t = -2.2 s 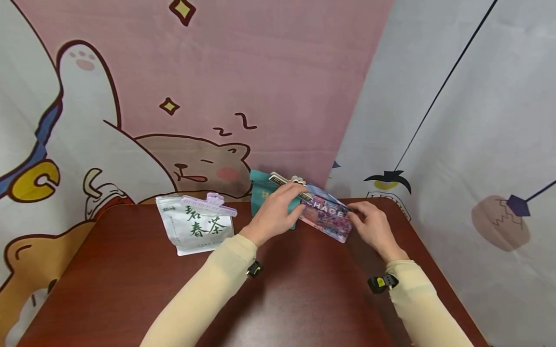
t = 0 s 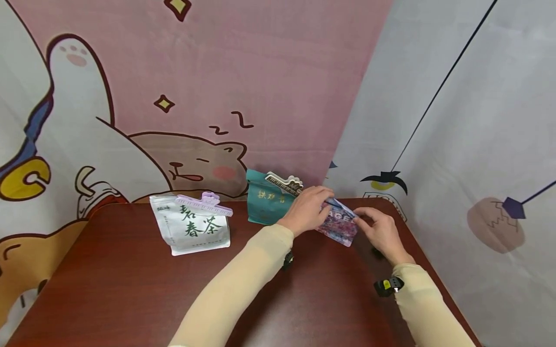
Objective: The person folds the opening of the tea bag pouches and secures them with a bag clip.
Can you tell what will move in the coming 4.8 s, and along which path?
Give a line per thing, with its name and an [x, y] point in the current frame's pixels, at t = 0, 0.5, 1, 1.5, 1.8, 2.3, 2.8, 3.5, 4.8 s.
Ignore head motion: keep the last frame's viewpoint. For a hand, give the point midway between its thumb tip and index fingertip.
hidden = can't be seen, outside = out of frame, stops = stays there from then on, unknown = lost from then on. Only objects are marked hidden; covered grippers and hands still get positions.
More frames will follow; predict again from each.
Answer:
pink and blue CHAGEE tea pouch: [335, 221] [337, 222] [338, 223] [337, 225] [338, 228] [340, 230] [342, 231] stops
left hand: [339, 202] [344, 203] [345, 205] [345, 209] [347, 210] [350, 211] [352, 213] stops
right hand: [361, 217] [360, 218] [357, 214] [356, 216] [356, 217] [356, 218] [361, 222] [364, 225] [382, 237]

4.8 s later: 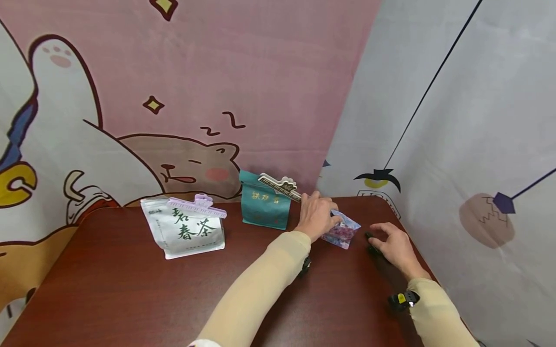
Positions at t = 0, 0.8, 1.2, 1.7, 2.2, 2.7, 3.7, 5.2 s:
black bag clip: [374, 247] [376, 244] [377, 243] [376, 244] [374, 243] [375, 246] [378, 235] [361, 223]
right hand: [378, 235] [381, 245] [382, 247] [390, 244] [388, 242] [388, 245] [391, 234] [374, 221]

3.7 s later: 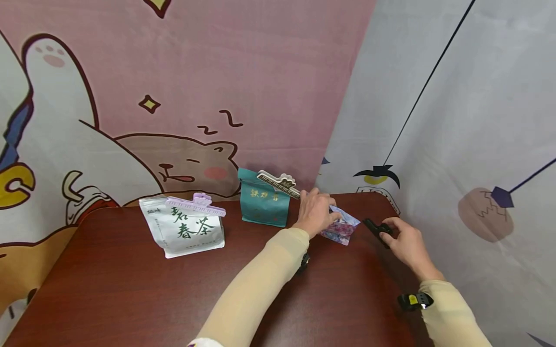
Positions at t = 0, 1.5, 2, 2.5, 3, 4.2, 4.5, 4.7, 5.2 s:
black bag clip: [377, 231] [360, 220] [353, 217] [349, 215] [345, 213] stops
right hand: [389, 230] [373, 217] [366, 213] [361, 209] stops

